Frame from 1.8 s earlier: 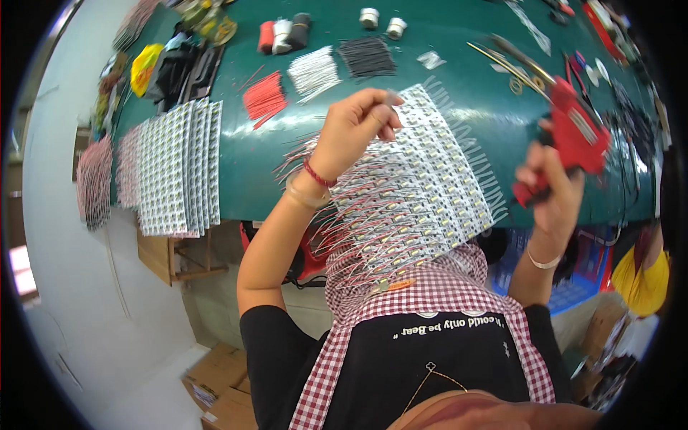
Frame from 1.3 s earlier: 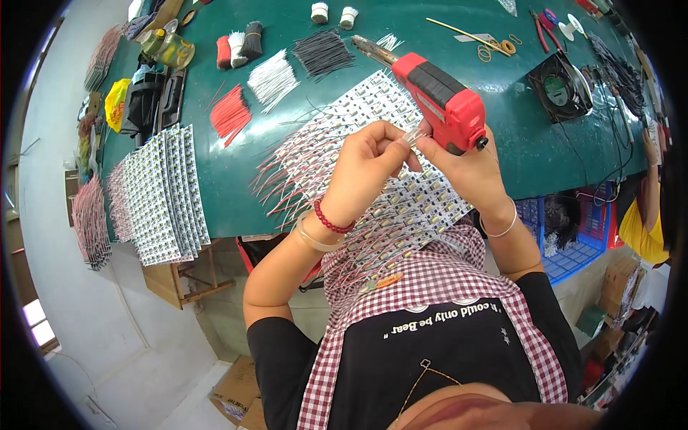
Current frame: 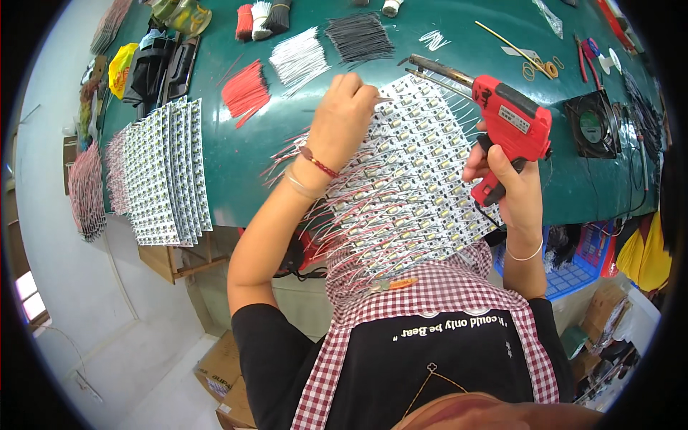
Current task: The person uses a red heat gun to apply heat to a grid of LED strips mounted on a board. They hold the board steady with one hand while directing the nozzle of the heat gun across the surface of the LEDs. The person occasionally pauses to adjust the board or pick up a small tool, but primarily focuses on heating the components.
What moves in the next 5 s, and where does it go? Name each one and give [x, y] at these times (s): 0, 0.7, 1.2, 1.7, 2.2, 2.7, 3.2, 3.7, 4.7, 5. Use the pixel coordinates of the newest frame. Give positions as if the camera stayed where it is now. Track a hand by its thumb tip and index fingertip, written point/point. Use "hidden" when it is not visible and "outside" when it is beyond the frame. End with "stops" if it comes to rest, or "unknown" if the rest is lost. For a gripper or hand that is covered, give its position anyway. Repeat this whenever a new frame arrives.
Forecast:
red soldering gun: [510, 118] [472, 129] [471, 132] [488, 133] [483, 152] [480, 151] [483, 152] [479, 154] [490, 171] [487, 172]
left hand: [375, 104]/[377, 99] [353, 113]/[367, 106] [354, 114]/[367, 106] [355, 114]/[369, 105] [367, 131]/[378, 121] [362, 131]/[377, 118] [366, 133]/[373, 122] [367, 134]/[374, 122] [371, 144]/[385, 129] [372, 144]/[385, 129]
right hand: [489, 147]/[478, 129] [450, 155]/[455, 156] [448, 159]/[453, 155] [463, 163]/[469, 163] [460, 179]/[464, 168] [458, 180]/[462, 170] [459, 181]/[463, 171] [456, 181]/[461, 174] [467, 197]/[471, 187] [465, 199]/[470, 185]

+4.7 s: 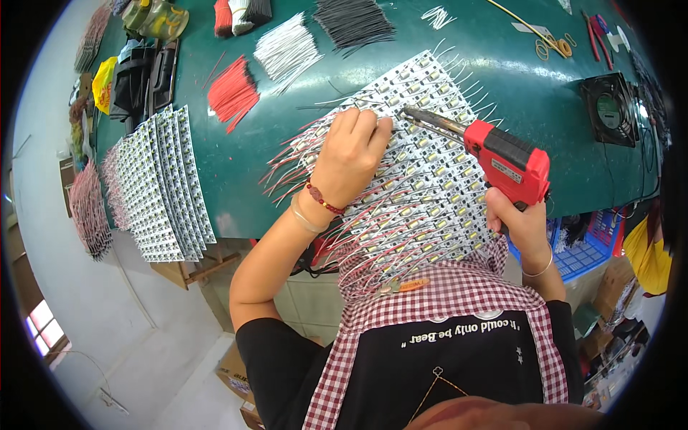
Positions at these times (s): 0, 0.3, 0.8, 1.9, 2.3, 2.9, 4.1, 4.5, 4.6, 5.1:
red soldering gun: [509, 162] [505, 163] [508, 164] [505, 164] [507, 165] [508, 165] [526, 163] [524, 175] [518, 177] [515, 183]
left hand: [375, 137]/[389, 120] [376, 137]/[389, 120] [373, 134]/[388, 119] [377, 133]/[390, 122] [375, 128]/[389, 120] [373, 127]/[389, 119] [339, 127]/[355, 115] [381, 149]/[398, 135] stops
right hand: [484, 192]/[489, 181] [482, 195]/[487, 178] [483, 196]/[488, 181] [481, 195]/[486, 181] [487, 192]/[487, 182] [488, 192]/[487, 183] [501, 192]/[503, 188] [500, 205]/[501, 200] [496, 206]/[498, 201] [490, 214]/[495, 199]

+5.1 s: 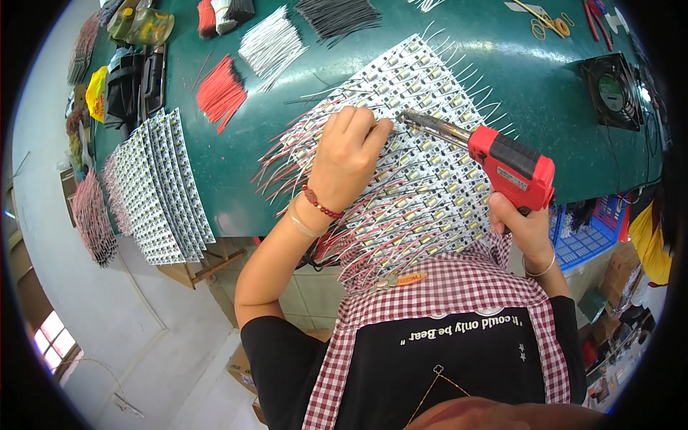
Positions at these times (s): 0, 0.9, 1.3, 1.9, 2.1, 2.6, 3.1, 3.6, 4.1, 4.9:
red soldering gun: [512, 167] [511, 176] [526, 177] [508, 183] [524, 182] [534, 195] [521, 200] [522, 203] [525, 202] [518, 202]
left hand: [371, 139]/[386, 125] [378, 140]/[391, 126] [380, 141]/[391, 127] [382, 143]/[395, 130] [383, 142]/[395, 130] [379, 143]/[390, 129] [393, 154]/[407, 143] [390, 149]/[403, 140] [394, 158]/[411, 146] [393, 159]/[409, 145]
right hand: [487, 200]/[491, 184] [485, 208]/[489, 191] [497, 209]/[499, 204] [480, 214]/[487, 196] [492, 214]/[495, 203] [504, 221]/[500, 226] [493, 227]/[493, 221] [494, 226]/[492, 223] [496, 229]/[494, 226] [493, 226]/[489, 206]

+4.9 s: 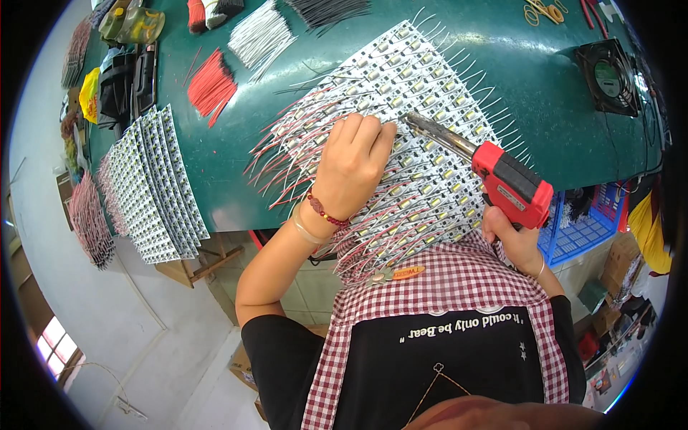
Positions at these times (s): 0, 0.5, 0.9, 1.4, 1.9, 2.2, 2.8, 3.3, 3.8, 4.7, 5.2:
red soldering gun: [513, 184] [517, 183] [510, 184] [514, 186] [519, 186] [517, 185] [520, 189] [528, 191] [521, 201] [521, 206] [519, 217]
left hand: [377, 142]/[393, 127] [380, 142]/[393, 126] [381, 142]/[393, 125] [381, 142]/[393, 125] [381, 142]/[393, 125] [380, 141]/[392, 125] [382, 141]/[394, 126] [361, 139]/[367, 126] [386, 154]/[398, 140] [389, 152]/[402, 138] [399, 165]/[413, 150]
right hand: [487, 210]/[482, 189] [490, 209]/[485, 189] [481, 213]/[483, 211] [487, 213]/[484, 200] [490, 212]/[487, 194] [487, 213]/[486, 213] [489, 213]/[487, 202] [500, 216]/[495, 186] [495, 225]/[490, 199] [493, 229]/[490, 199] [492, 239]/[488, 213]

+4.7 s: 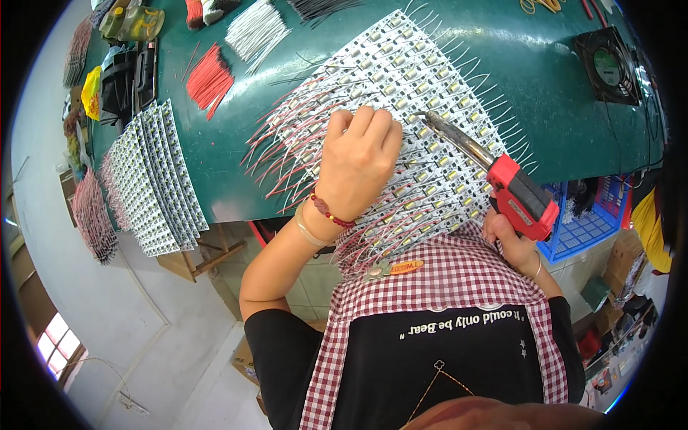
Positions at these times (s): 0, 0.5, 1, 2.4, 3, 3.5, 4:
red soldering gun: [521, 196] [520, 207] [516, 207] [522, 218] [512, 217] [509, 215] [519, 215]
left hand: [384, 140]/[396, 126] [393, 154]/[407, 137] [398, 154]/[406, 136] [398, 163]/[410, 150] [401, 161]/[413, 148] [403, 161]/[413, 148] [401, 163]/[408, 150]
right hand: [492, 219]/[489, 189] [492, 230]/[488, 204] [489, 226]/[486, 231] [491, 239]/[488, 232] [483, 237]/[483, 233] [480, 238]/[482, 231] [492, 233]/[487, 236]

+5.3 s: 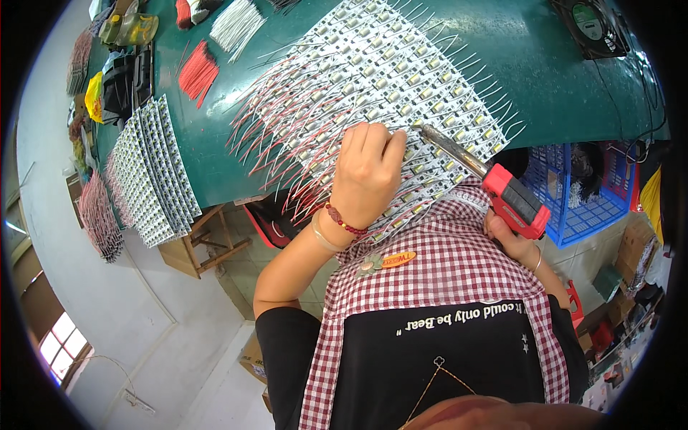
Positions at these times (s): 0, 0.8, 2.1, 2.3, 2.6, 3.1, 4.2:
red soldering gun: [516, 200] [513, 197] [518, 208] [520, 208] [517, 208] [530, 205] [527, 199]
right hand: [485, 221]/[487, 224] [485, 221]/[486, 220] [489, 229]/[489, 226] [490, 230]/[490, 225] [490, 228]/[490, 227] [496, 226]/[494, 224] [496, 220]/[493, 189]

